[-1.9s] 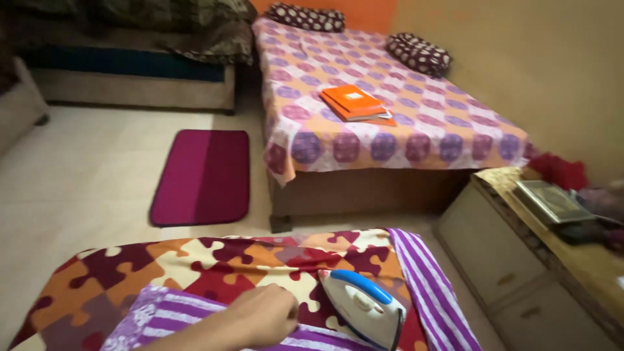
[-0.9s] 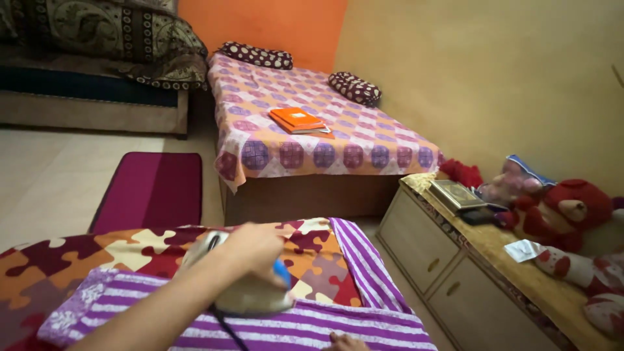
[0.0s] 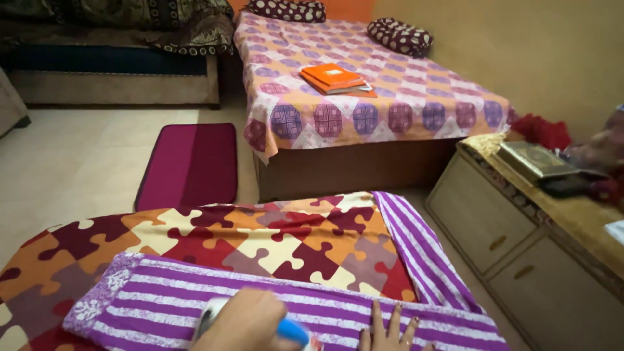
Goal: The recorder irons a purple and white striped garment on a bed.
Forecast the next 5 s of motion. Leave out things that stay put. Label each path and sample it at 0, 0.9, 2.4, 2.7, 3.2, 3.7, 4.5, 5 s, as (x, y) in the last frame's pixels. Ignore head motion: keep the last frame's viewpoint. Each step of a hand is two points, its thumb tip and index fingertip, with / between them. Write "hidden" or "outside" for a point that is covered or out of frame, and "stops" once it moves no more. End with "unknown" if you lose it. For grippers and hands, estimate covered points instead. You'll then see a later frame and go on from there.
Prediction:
white and blue clothes iron: (261, 335) (222, 337) (130, 321) outside (148, 301) outside outside (164, 298)
left hand: (287, 331)/(269, 323) (245, 342)/(217, 333) (134, 258)/(118, 273) (136, 299)/(109, 322) (154, 244)/(140, 254) (131, 302)/(105, 325) (179, 333)/outside (185, 247)/(168, 270)
right hand: (366, 331)/(378, 303) (313, 332)/(322, 298) outside/(269, 317) outside/(269, 315) outside/(271, 316) outside/(268, 315) outside/(266, 313) outside/(272, 308)

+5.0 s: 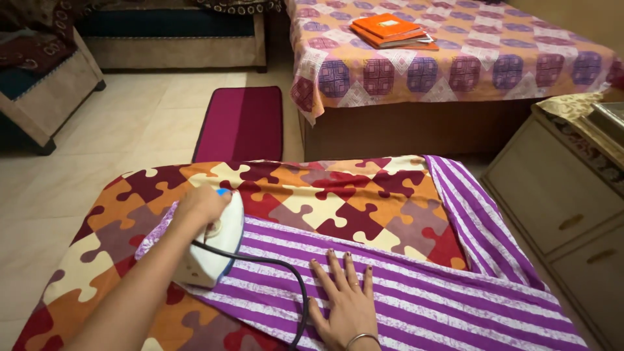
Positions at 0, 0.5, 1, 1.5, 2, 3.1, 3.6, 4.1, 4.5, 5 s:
white and blue clothes iron: (215, 240) (288, 311) (287, 273) (305, 284) (270, 258) (270, 258) (286, 279) (305, 278) stops
left hand: (231, 196)/(217, 217) (299, 309)/(277, 305) (314, 261)/(294, 256) (339, 254)/(306, 266) (255, 212)/(256, 221) (271, 259)/(253, 208) (285, 271)/(260, 235) (291, 277)/(262, 234) (295, 282)/(273, 240) (301, 278)/(269, 240)
right hand: (311, 302)/(312, 258) (362, 283)/(371, 251) (391, 273)/(395, 246) (388, 273)/(391, 247) (377, 275)/(388, 244) (371, 257)/(376, 243) (259, 311)/(298, 267) (316, 297)/(307, 251) stops

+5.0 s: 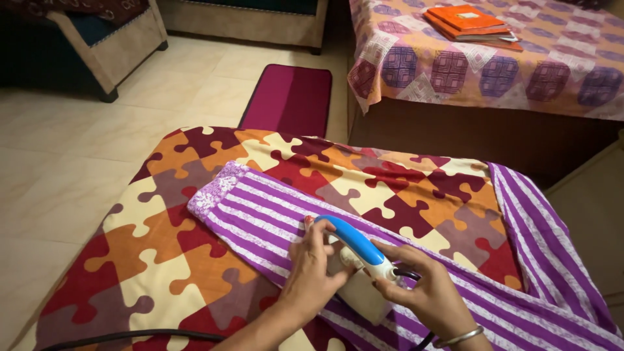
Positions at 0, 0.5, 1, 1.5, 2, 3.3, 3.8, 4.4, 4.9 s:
white and blue clothes iron: (355, 266) (356, 266) (358, 266) (360, 266) (352, 262) (408, 262) (406, 262) (408, 262) (402, 263)
left hand: (355, 267)/(329, 223) (362, 267)/(329, 224) (342, 264)/(331, 222) (334, 261)/(332, 219) (333, 253)/(315, 220) (377, 253)/(394, 178) (384, 259)/(392, 177) (338, 194)/(353, 178) (313, 171)/(330, 173)
right hand: (369, 285)/(370, 242) (371, 286)/(371, 243) (372, 284)/(373, 242) (370, 286)/(373, 245) (362, 280)/(373, 242) (484, 247)/(438, 270) (480, 247)/(432, 269) (484, 247)/(436, 267) (477, 244)/(436, 269)

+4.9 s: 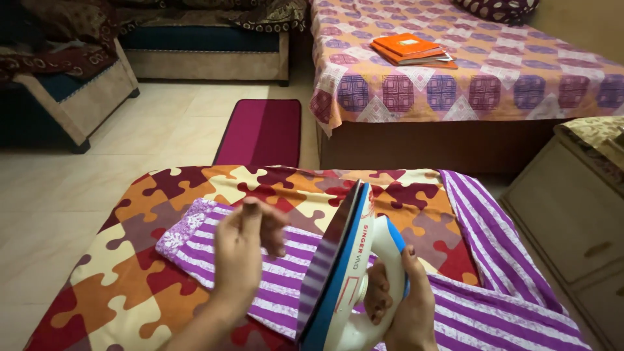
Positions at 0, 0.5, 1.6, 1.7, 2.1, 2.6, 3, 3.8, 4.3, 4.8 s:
white and blue clothes iron: (353, 275) (343, 275) (341, 299) (350, 295) (301, 308) (322, 261) (293, 309) (269, 294) (264, 253) (225, 286)
left hand: (257, 200)/(280, 199) (266, 225)/(281, 194) (357, 264)/(326, 271) (362, 290)/(332, 285) (290, 301)/(301, 292) (353, 258)/(331, 246) (321, 314)/(294, 294) (299, 295)/(274, 277) (295, 248)/(265, 241) (258, 276)/(231, 262)
right hand: (413, 248)/(383, 275) (394, 250)/(369, 273) (439, 241)/(418, 256) (413, 282)/(422, 270) outside/(421, 279) outside/(423, 278) (384, 342)/(414, 280) (371, 295)/(377, 263) stops

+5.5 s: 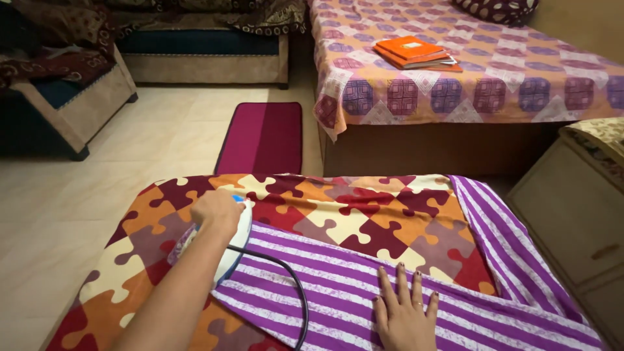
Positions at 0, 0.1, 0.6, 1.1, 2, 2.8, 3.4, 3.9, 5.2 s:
white and blue clothes iron: (226, 239) (221, 244) (190, 282) (215, 252) (262, 260) (370, 302) (452, 323) (524, 347) outside
left hand: (247, 207)/(223, 212) (238, 210)/(215, 216) (213, 240)/(189, 246) (235, 209)/(211, 217) (292, 220)/(266, 228) (336, 231)/(326, 245) (275, 264)/(268, 233) (275, 261)/(267, 233) (412, 296)/(411, 263)
right hand: (378, 300)/(384, 268) (379, 300)/(384, 268) (379, 298)/(384, 265) (378, 298)/(382, 265) (377, 295)/(382, 263) (390, 262)/(405, 259) (455, 300)/(472, 270) (539, 326)/(551, 296) (594, 311)/(604, 311)

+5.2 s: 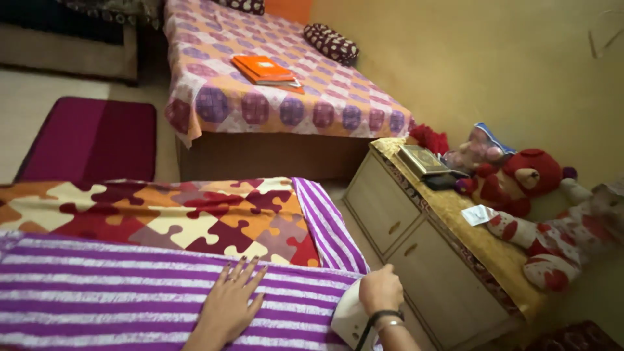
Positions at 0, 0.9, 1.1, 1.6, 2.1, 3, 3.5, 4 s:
white and blue clothes iron: (361, 310) (354, 338) (368, 313) (359, 320) (356, 329) (358, 335) (365, 310) (347, 309)
right hand: (380, 274)/(386, 273) (377, 299)/(399, 303) (388, 279)/(404, 282) (385, 283)/(402, 288) (380, 288)/(395, 296) (383, 299)/(394, 304) (387, 270)/(399, 279) (365, 269)/(376, 276)

